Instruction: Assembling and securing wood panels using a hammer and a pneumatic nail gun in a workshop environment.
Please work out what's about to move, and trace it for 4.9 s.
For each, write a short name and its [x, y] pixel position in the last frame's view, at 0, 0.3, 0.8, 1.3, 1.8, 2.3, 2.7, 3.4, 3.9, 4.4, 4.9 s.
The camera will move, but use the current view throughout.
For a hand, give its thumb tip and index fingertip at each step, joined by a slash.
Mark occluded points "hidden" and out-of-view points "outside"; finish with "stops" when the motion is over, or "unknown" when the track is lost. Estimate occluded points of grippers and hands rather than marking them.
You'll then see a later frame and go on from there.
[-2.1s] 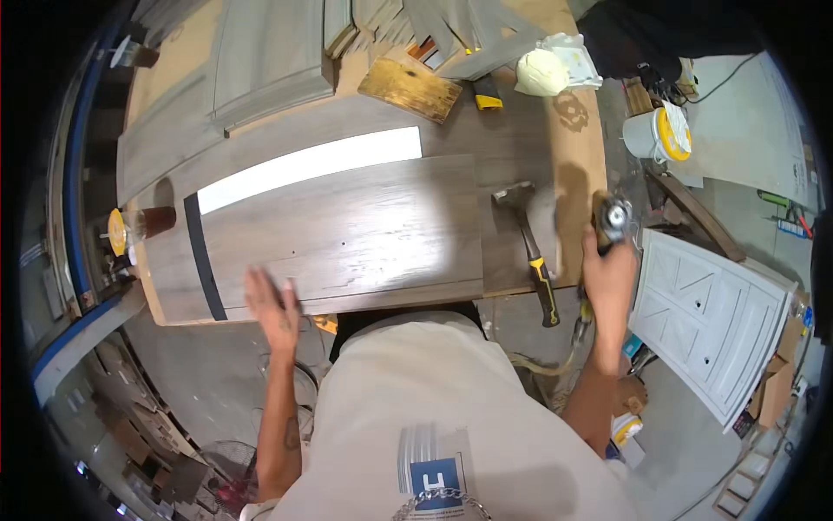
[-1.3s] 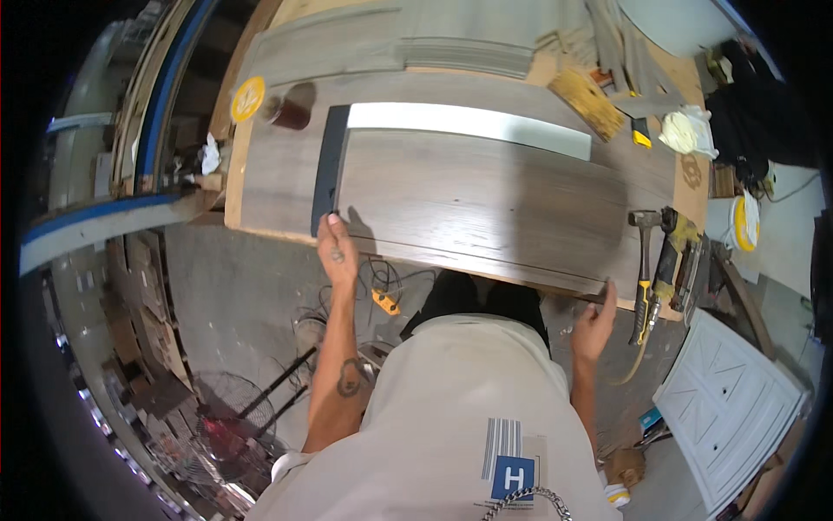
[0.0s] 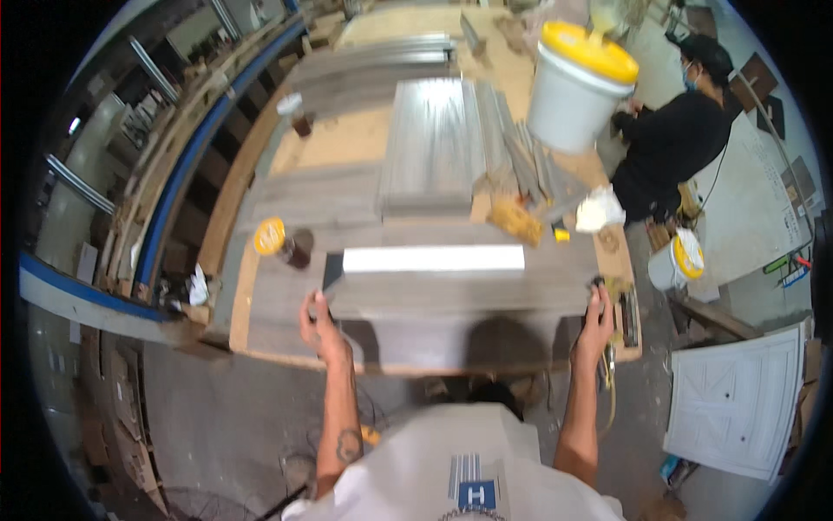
grey wooden cabinet door panel: [458, 302] [455, 272] [457, 268] [460, 278] [473, 285] [473, 264] [605, 182] [610, 201] [605, 211] [598, 210] [573, 217]
hammer with black and yellow handle: [607, 341] [607, 341] [607, 341] [607, 341] [607, 341] [607, 341] [596, 315] [777, 103] [758, 125] [734, 138] [585, 323]
left hand: [319, 295]/[313, 292] [310, 272]/[307, 270] [309, 253]/[303, 264] [297, 248]/[289, 254] [295, 262]/[287, 253] [282, 134]/[259, 64] [543, 182]/[595, 145] [527, 196]/[611, 146] [510, 203]/[604, 143] [519, 202]/[611, 147] [440, 203]/[455, 152]
right hand: [596, 297]/[602, 286] [594, 274]/[596, 266] [583, 255]/[592, 252] [572, 259]/[585, 263] [567, 304]/[584, 297] [545, 317]/[555, 307] [588, 311]/[593, 301] [718, 134]/[726, 122] [701, 155]/[715, 143] [703, 177]/[717, 161] [576, 309]/[577, 304]

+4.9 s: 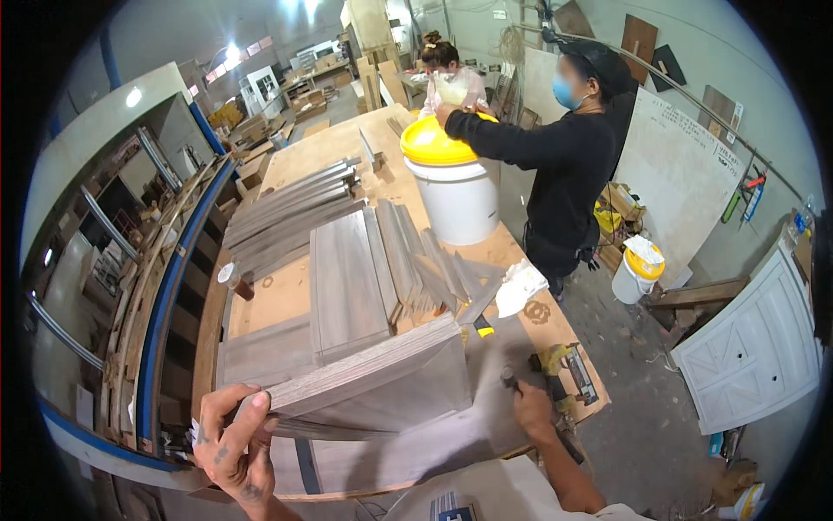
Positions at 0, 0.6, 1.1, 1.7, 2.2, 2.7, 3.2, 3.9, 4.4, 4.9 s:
grey wooden cabinet door panel: [384, 388] [422, 386] [320, 412] [345, 390] [293, 422] [311, 406] [355, 401] [384, 410] [365, 402] [431, 379]
hammer with black and yellow handle: [527, 401] [521, 407] [521, 407] [521, 407] [521, 407] [521, 407] [509, 398] [522, 392] [521, 371] [494, 393]
left hand: [275, 418]/[262, 394] [390, 398]/[414, 344] [130, 457]/[113, 436] [335, 461]/[350, 455] [254, 413]/[225, 385] [234, 407]/[210, 395] [219, 430]/[205, 403] [341, 412]/[377, 358] [338, 388]/[359, 344] [410, 347]/[373, 307]
right hand: [516, 391]/[519, 384] [470, 410]/[471, 404] [477, 374]/[483, 364] [340, 382]/[312, 348] [366, 377]/[306, 352] [413, 347]/[396, 314] [493, 390]/[501, 377] [519, 391]/[523, 383] [517, 370]/[518, 371] [492, 383]/[481, 396]

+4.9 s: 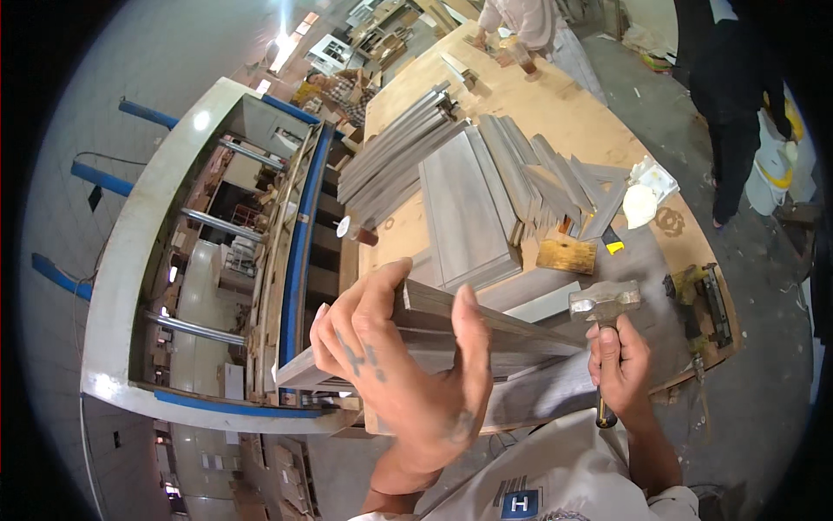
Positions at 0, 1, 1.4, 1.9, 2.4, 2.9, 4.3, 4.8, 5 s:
grey wooden cabinet door panel: [488, 345] [436, 331] [446, 331] [517, 260] [538, 346] [538, 360] [526, 378] [524, 374] [524, 367]
hammer with black and yellow handle: [607, 341] [638, 350] [638, 350] [638, 350] [655, 319] [718, 279] [631, 319] [651, 281] [657, 292]
left hand: [471, 301]/[400, 265] [372, 371]/[344, 362] [390, 377]/[365, 363] [448, 348]/[402, 304] [514, 358]/[525, 323] [526, 366]/[550, 332] [530, 361]/[558, 318] [549, 354]/[578, 308] [574, 334]/[597, 284]
right hand: [606, 328]/[594, 342] [530, 342]/[536, 281] [539, 326]/[555, 281] [569, 323]/[581, 324] [659, 349]/[670, 323] [700, 330]/[704, 302] [648, 354]/[653, 335] [655, 320]/[665, 302] [654, 308]/[663, 289]

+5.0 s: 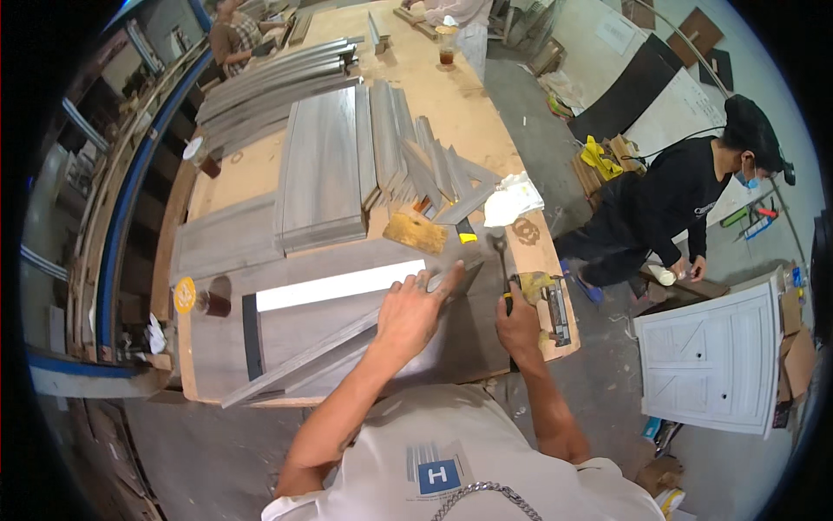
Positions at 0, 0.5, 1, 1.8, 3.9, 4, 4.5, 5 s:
grey wooden cabinet door panel: [371, 339] [386, 355] [373, 349] [370, 341] [232, 399] [251, 402] [254, 378] [249, 403]
hammer with black and yellow handle: [506, 287] hidden hidden [504, 299] [497, 297] [501, 294] [675, 251] [312, 366]
left hand: [425, 311]/[459, 266] [377, 344]/[384, 309] [272, 387]/[253, 387] [305, 353]/[273, 347] [197, 379]/[186, 330] [251, 362]/[257, 313] [237, 348]/[183, 317] [248, 359]/[182, 331]
right hand: [502, 300]/[512, 285] [480, 290]/[487, 262] [478, 276]/[489, 251] [477, 339]/[498, 316] [493, 316]/[507, 297] [500, 310]/[509, 298] [639, 339]/[644, 304] [511, 404]/[607, 365]

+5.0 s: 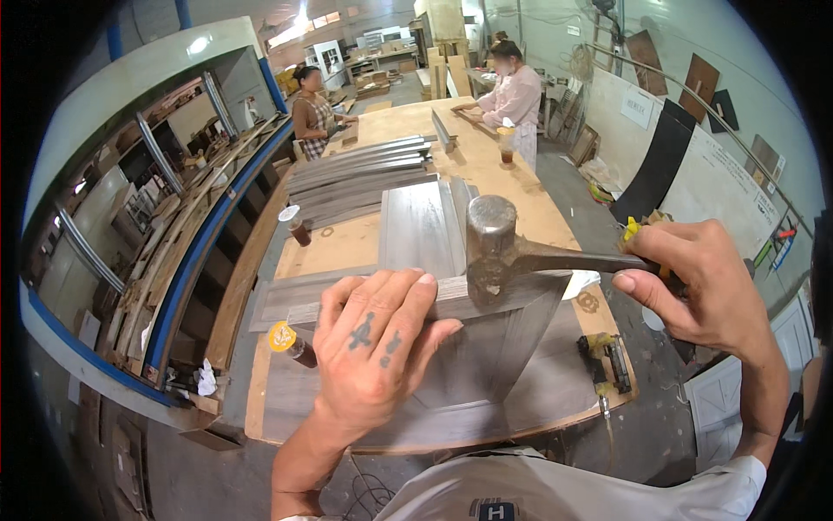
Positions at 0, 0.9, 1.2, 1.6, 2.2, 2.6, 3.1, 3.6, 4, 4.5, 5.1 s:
grey wooden cabinet door panel: [449, 352] [461, 350] [491, 352] [376, 360] [440, 396] [472, 387] [498, 373] [482, 387] [460, 390] stops
hammer with black and yellow handle: [560, 259] [572, 358] [564, 366] [566, 383] stops
yellow pneumatic nail gun: [605, 363] [605, 363] [605, 363] [605, 363] [605, 363] [605, 363] [620, 342] [604, 319] [593, 325] stops
left hand: [444, 327]/[428, 282] [446, 322]/[517, 265] [440, 341]/[524, 262] [280, 321]/[256, 290] [320, 398]/[305, 389] [446, 387]/[447, 351] [503, 379]/[545, 351] [514, 380]/[547, 353] stops
right hand: [623, 274]/[651, 266] [567, 357]/[570, 366] [555, 368]/[566, 362] [559, 344]/[560, 327] [548, 364]/[561, 357] [548, 384]/[558, 366] [609, 345]/[620, 334] [612, 327]/[608, 320] [602, 332]/[601, 321] stops

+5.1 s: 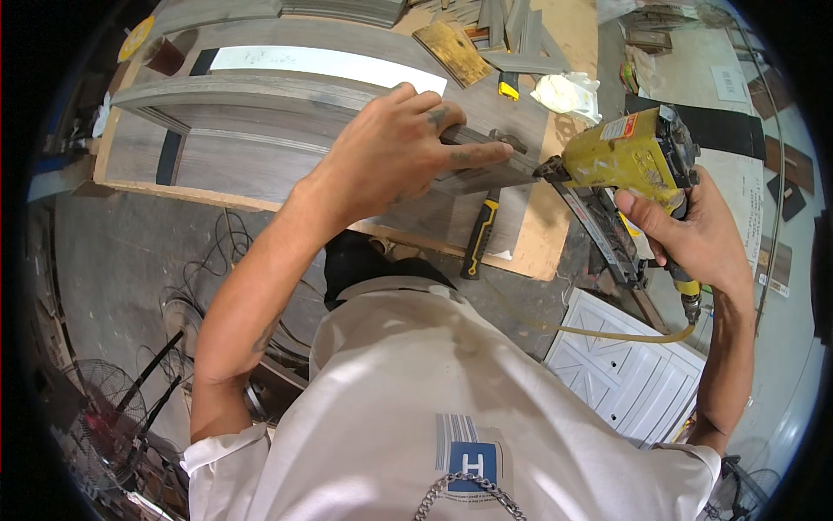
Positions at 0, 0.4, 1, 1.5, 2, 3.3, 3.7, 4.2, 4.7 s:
grey wooden cabinet door panel: [319, 130] [280, 128] [200, 140] [196, 131] [185, 133] stops
left hand: [423, 151]/[510, 155] [370, 137]/[401, 109] [161, 97]/[157, 73] [181, 106]/[170, 85] [173, 107]/[165, 86] stops

